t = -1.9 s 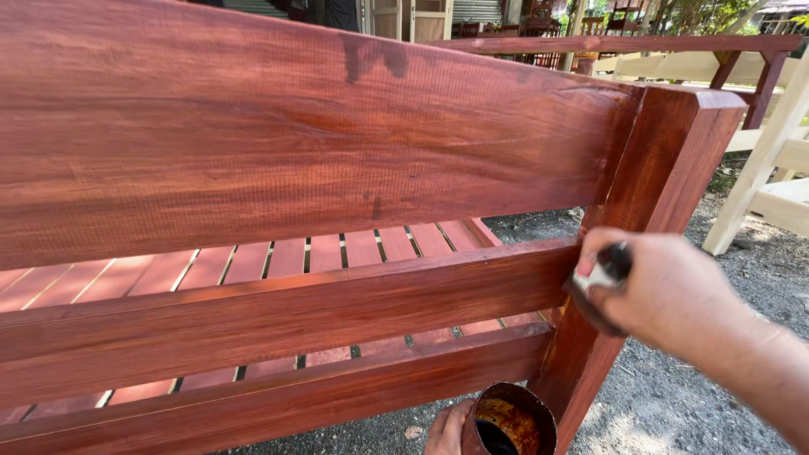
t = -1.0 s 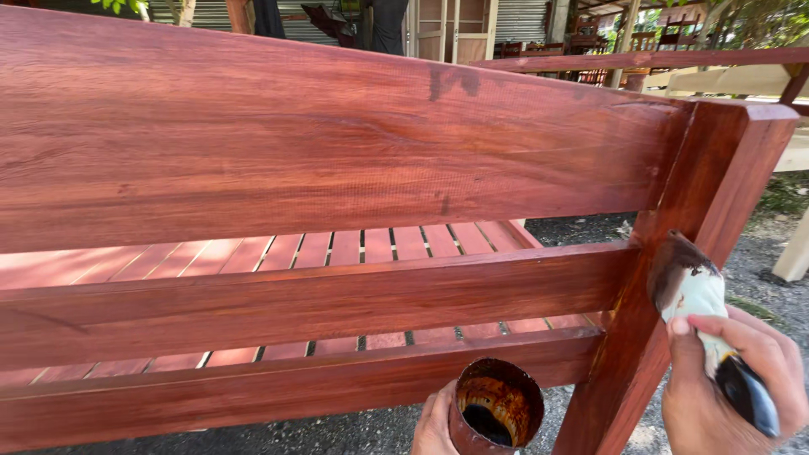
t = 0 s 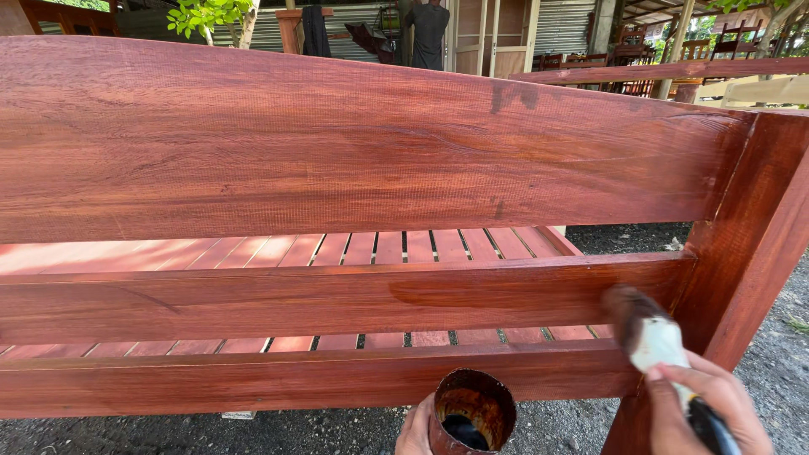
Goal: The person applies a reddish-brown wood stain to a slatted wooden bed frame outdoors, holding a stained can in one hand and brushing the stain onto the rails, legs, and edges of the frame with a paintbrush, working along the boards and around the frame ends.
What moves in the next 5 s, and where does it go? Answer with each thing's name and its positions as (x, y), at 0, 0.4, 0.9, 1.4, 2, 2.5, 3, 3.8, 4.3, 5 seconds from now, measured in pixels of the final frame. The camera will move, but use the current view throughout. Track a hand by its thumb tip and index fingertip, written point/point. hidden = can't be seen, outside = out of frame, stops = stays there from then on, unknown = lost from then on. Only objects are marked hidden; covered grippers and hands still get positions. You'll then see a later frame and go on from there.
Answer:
paintbrush with white and black handle: (661, 356) (505, 363) (347, 373) (639, 364) (279, 362) (428, 343) (634, 414) (581, 419) (516, 428) (452, 409)
stained can of wood stain: hidden hidden hidden hidden hidden hidden hidden (456, 419) (391, 395) (320, 393)
right hand: (640, 365)/(648, 372) (488, 385)/(490, 374) (346, 410)/(342, 396) (607, 374)/(616, 372) (258, 404)/(248, 392) (420, 371)/(423, 364) (627, 430)/(639, 440) (556, 436)/(562, 431) outside (436, 436)/(444, 425)

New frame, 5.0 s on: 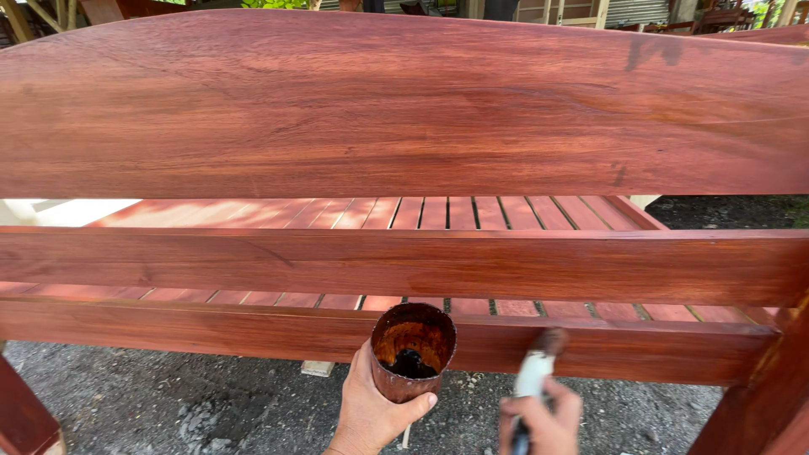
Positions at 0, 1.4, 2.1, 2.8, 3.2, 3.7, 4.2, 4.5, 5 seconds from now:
paintbrush with white and black handle: (532, 380) (605, 398) (395, 401) (710, 412) (770, 396) (723, 439) (740, 367) (754, 344) (661, 327)
stained can of wood stain: (411, 351) (406, 331) (338, 326) (536, 330) (589, 334) (588, 340) (561, 330) (553, 334) (546, 344)
left hand: (433, 396)/(388, 330) (431, 376)/(384, 314) (362, 367)/(318, 318) (562, 385)/(504, 312) (612, 394)/(552, 317) (611, 399)/(551, 320) (584, 388)/(526, 311) (574, 393)/(515, 307) (563, 402)/(507, 317)
right hand: (515, 405)/(525, 394) (578, 409)/(586, 414) (391, 439)/(390, 435) (700, 436)/(708, 433) (744, 417)/(752, 423) outside (720, 391)/(729, 387) (749, 365)/(750, 356) (666, 340)/(673, 332)

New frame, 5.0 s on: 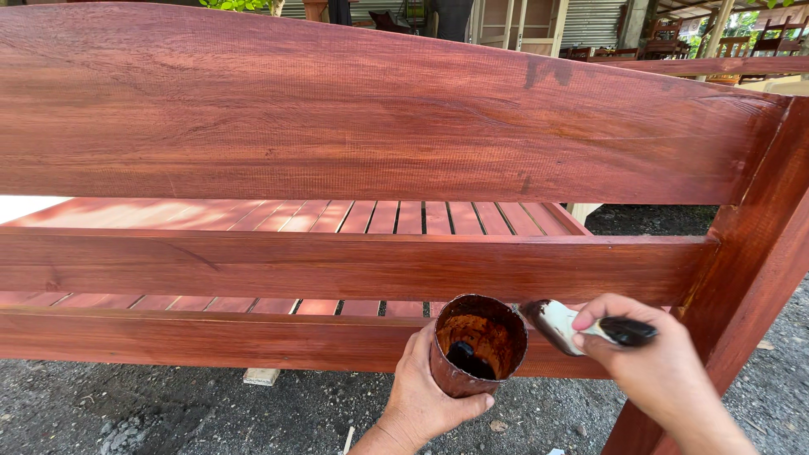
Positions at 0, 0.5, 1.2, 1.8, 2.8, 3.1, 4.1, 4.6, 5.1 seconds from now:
paintbrush with white and black handle: (578, 327) (586, 328) (609, 324) hidden outside outside outside outside outside
stained can of wood stain: (477, 345) (523, 354) (605, 357) (617, 321) outside outside outside outside outside
left hand: (489, 401)/(442, 320) (533, 410)/(492, 319) (613, 395)/(578, 309) (612, 305)/(598, 280) outside outside outside outside outside
right hand: (582, 339)/(588, 332) (599, 341)/(599, 316) (613, 356)/(614, 345) (669, 185)/(701, 187) outside outside outside outside outside

